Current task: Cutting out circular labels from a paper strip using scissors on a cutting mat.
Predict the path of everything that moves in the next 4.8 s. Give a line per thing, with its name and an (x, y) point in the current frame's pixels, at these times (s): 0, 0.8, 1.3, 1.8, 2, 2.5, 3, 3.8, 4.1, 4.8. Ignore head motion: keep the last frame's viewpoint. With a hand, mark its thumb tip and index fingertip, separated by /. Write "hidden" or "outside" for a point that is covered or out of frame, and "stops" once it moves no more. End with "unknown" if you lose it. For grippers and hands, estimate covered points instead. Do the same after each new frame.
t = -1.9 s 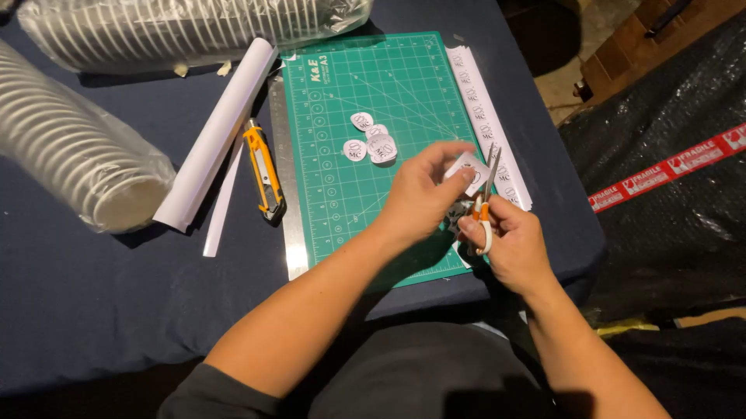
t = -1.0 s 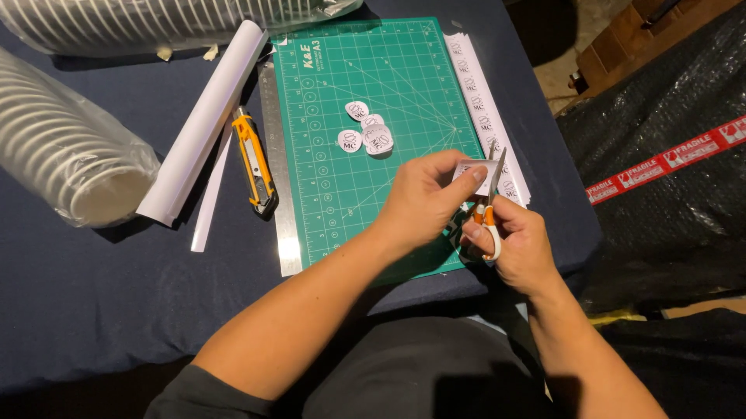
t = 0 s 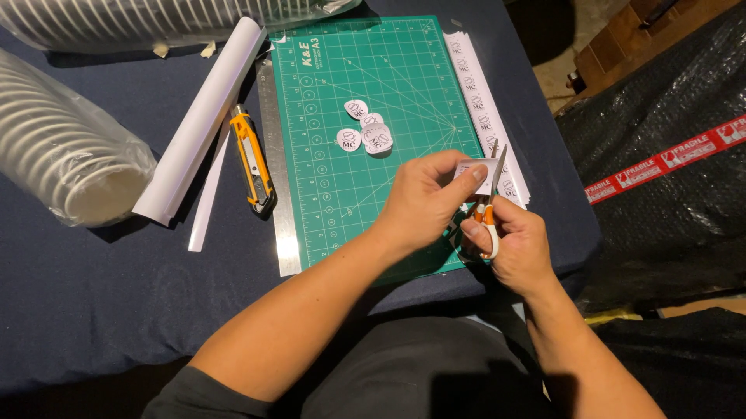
orange and white scissors: (487, 208) (489, 214) (488, 216) (490, 219) (490, 223) stops
small white paper piece with MC logo: (476, 176) (474, 180) (474, 182) (473, 184) (473, 187) (475, 194) stops
left hand: (482, 170)/(482, 182) (483, 177)/(484, 188) (478, 180)/(475, 192) (481, 183)/(476, 196) (482, 189)/(476, 203) (482, 198)/(476, 209) (485, 199)/(482, 208) (481, 193)/(481, 204) (482, 191)/(480, 204) (477, 200)/(475, 211)
right hand: (464, 223)/(472, 225) (465, 229)/(469, 217) (467, 232)/(470, 213) (470, 237)/(472, 218) (471, 240)/(474, 224) (473, 243)/(476, 233) (473, 242)/(476, 234) (469, 242)/(472, 235) (468, 240)/(469, 232) (470, 247)/(470, 234)

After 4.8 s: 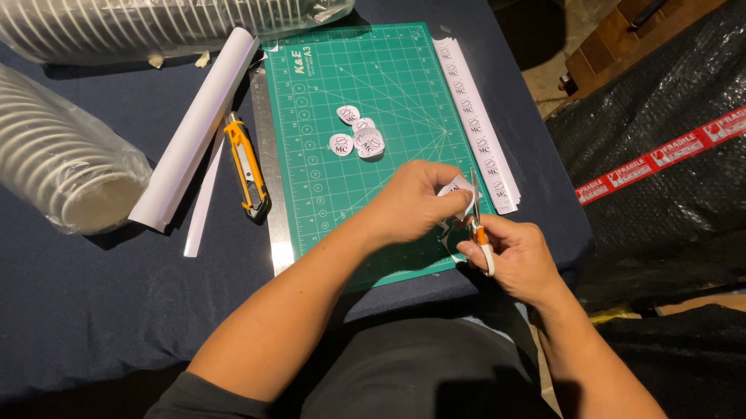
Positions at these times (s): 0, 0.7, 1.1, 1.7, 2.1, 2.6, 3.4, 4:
small white paper piece with MC logo: (458, 194) (469, 182) (468, 183) (467, 185) (466, 186) (472, 179) stops
left hand: (466, 200)/(465, 211) (474, 193)/(466, 209) (472, 194)/(463, 210) (471, 197)/(462, 213) (467, 197)/(457, 212) (466, 183)/(463, 205) stops

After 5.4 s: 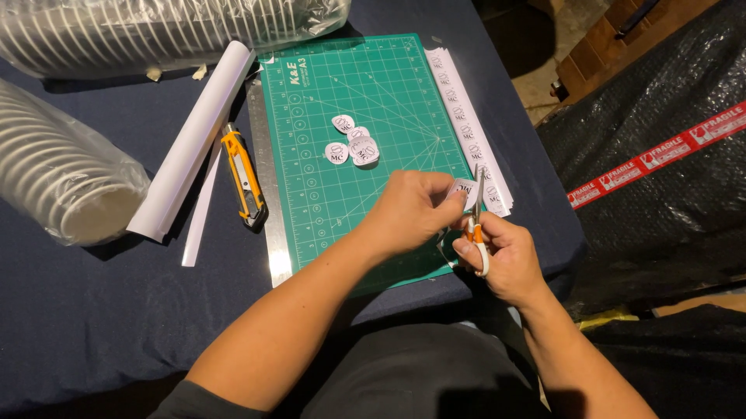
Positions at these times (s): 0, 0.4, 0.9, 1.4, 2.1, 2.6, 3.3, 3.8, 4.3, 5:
orange and white scissors: (476, 226) (476, 226) (477, 227) (474, 226) (475, 227) (474, 228) (485, 212) (487, 214) (491, 214) (478, 218)
small white paper piece with MC logo: (464, 192) (463, 192) (464, 192) (462, 193) (462, 191) (461, 191) (477, 178) (480, 179) (484, 179) (474, 178)
left hand: (461, 195)/(452, 216) (462, 196)/(453, 217) (460, 196)/(452, 216) (460, 195)/(453, 215) (459, 193)/(448, 213) (456, 194)/(452, 210) outside unknown
right hand: (455, 245)/(457, 238) (455, 244)/(457, 233) (456, 245)/(456, 234) (455, 245)/(457, 235) (456, 245)/(457, 231) (457, 246)/(458, 231) (464, 227)/(463, 218) (464, 227)/(463, 217) (468, 229)/(466, 220) (455, 229)/(455, 222)

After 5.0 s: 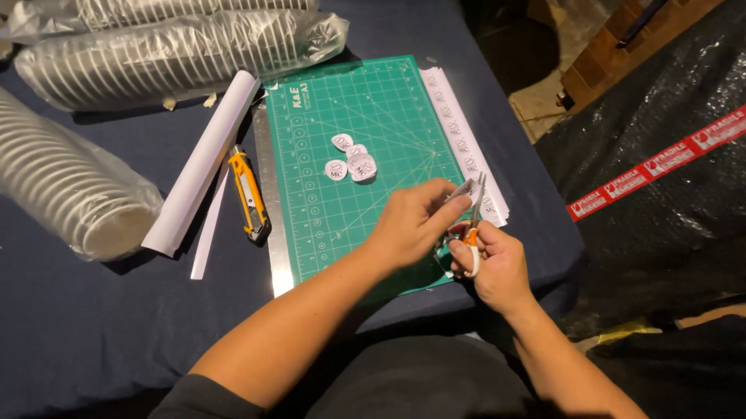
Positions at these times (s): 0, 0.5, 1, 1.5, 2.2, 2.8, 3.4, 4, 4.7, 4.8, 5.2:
small white paper piece with MC logo: (462, 192) (450, 198) (450, 200) (451, 202) (449, 204) (449, 204) (447, 206) (447, 208) stops
left hand: (463, 200)/(459, 203) (453, 197)/(442, 229) (452, 197)/(439, 230) (453, 201)/(439, 232) (453, 202)/(439, 232) (451, 202)/(437, 231) (453, 204)/(436, 232) (448, 208)/(434, 233) (449, 214)/(437, 236) (451, 214)/(439, 236) (451, 215)/(442, 233)
right hand: (449, 241)/(450, 235) (438, 247)/(444, 248) (443, 251)/(448, 248) (444, 250)/(450, 250) (446, 250)/(452, 249) (448, 255)/(454, 255) (448, 258)/(450, 246) stops

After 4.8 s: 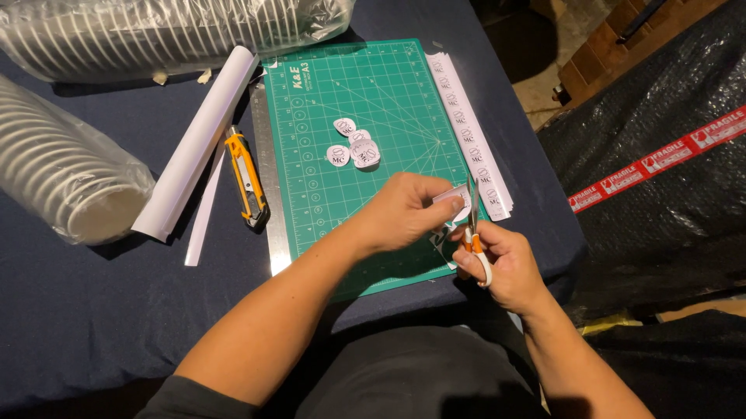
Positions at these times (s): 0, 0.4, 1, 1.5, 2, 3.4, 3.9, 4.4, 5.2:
right hand: (453, 251)/(451, 240) (451, 252)/(450, 241) (448, 250)/(449, 242) (447, 252)/(450, 245) (449, 250)/(452, 246) (448, 256)/(450, 249) (449, 258)/(452, 253) stops

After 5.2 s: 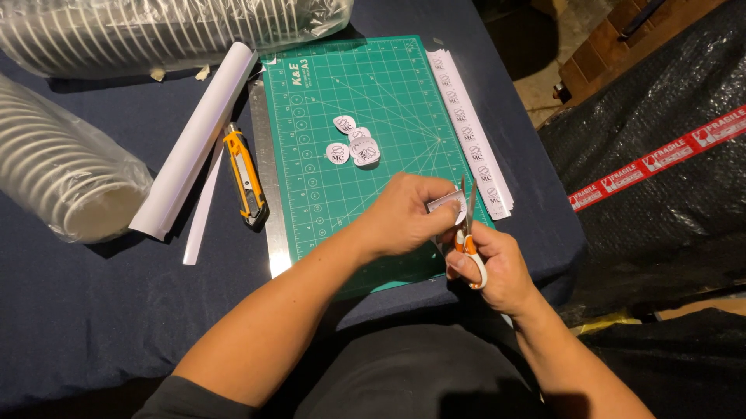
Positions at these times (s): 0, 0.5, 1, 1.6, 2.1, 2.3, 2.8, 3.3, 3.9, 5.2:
small white paper piece with MC logo: (450, 206) (450, 207) (448, 211) (446, 210) (457, 201) (458, 197) (461, 195) (463, 195) (463, 195) (462, 187)
left hand: (458, 211)/(453, 227) (458, 212)/(452, 228) (458, 218)/(451, 233) (455, 215)/(445, 231) (457, 204)/(451, 218) (460, 190)/(460, 208) (459, 187)/(460, 207) (458, 187)/(462, 205) (458, 188)/(459, 208) (464, 190)/(459, 213)
right hand: (446, 253)/(451, 258) (442, 257)/(451, 259) (446, 259)/(454, 258) (447, 258)/(455, 258) (446, 248)/(453, 251) (442, 244)/(448, 248) (441, 245)/(446, 251) (443, 244)/(448, 251) (445, 249)/(449, 246) (447, 243)/(447, 237)

